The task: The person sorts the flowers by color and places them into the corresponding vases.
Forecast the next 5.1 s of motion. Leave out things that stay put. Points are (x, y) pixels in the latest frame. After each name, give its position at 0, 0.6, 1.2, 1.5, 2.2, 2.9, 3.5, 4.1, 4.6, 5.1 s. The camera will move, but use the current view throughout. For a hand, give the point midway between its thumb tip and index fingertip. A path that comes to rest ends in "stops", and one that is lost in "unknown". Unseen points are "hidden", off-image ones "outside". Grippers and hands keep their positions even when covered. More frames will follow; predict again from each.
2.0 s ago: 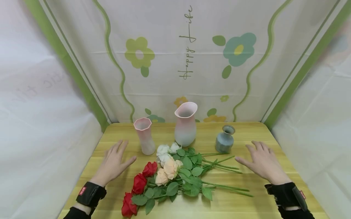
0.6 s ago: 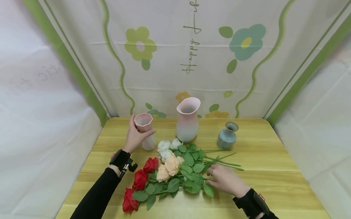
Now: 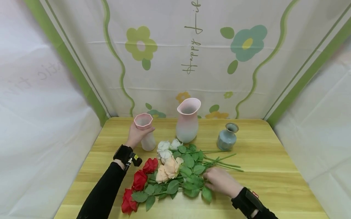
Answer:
peach rose with leafy stem: (172, 167) (172, 169) (174, 159) (177, 150) (198, 131) (248, 119) (289, 120) (297, 128) (281, 114) (253, 105)
right hand: (205, 185) (207, 186) (208, 175) (211, 168) (214, 155) (218, 148) (229, 141) (229, 129) (214, 115) (195, 111)

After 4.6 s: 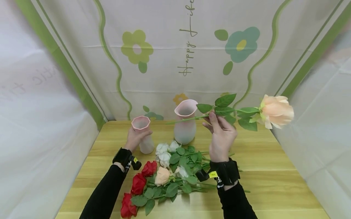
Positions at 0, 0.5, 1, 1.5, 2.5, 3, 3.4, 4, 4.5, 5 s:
peach rose with leafy stem: (276, 112) (249, 105) (216, 97) (168, 84) (121, 93) (127, 98) (143, 111) (150, 108) stops
right hand: (211, 115) (192, 112) (171, 114) (145, 116) (133, 124) (137, 128) (144, 120) (159, 144) (169, 145) (183, 161)

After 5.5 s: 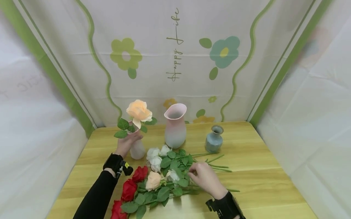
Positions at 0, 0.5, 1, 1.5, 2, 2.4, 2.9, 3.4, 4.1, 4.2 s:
peach rose with leafy stem: (154, 181) (154, 181) (154, 181) (153, 180) (153, 177) (157, 175) (165, 161) (164, 155) (176, 134) (182, 128)
right hand: (187, 176) (189, 183) (192, 185) (193, 186) (196, 182) (198, 178) (202, 169) (200, 165) (201, 158) (202, 157)

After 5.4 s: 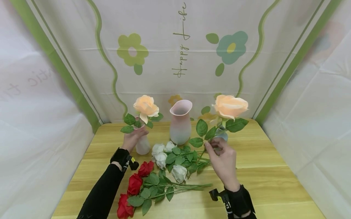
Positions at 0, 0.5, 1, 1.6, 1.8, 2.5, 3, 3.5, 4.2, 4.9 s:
peach rose with leafy stem: hidden hidden (247, 112) (262, 114) (265, 122) (229, 113) (201, 104) (185, 104) (169, 103) (166, 100)

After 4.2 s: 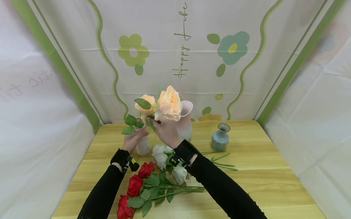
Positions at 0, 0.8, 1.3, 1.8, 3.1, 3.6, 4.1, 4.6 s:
peach rose with leafy stem: (169, 104) (166, 101) (157, 105) (150, 111) (142, 113) stops
left hand: (143, 126) (143, 125) (138, 124) (143, 125) (144, 127) (145, 128) (145, 126) (144, 143)
right hand: (148, 118) (147, 118) (142, 122) (147, 129) (181, 146) (199, 159) (196, 184) (194, 185)

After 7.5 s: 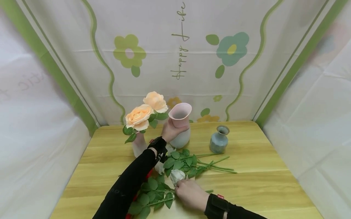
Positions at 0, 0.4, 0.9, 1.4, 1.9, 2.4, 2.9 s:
red rose with leafy stem: hidden hidden hidden hidden (137, 200) (147, 193) (157, 188)
right hand: (181, 196) (182, 193) (183, 193) (182, 189) (184, 184) (193, 177) (204, 170)

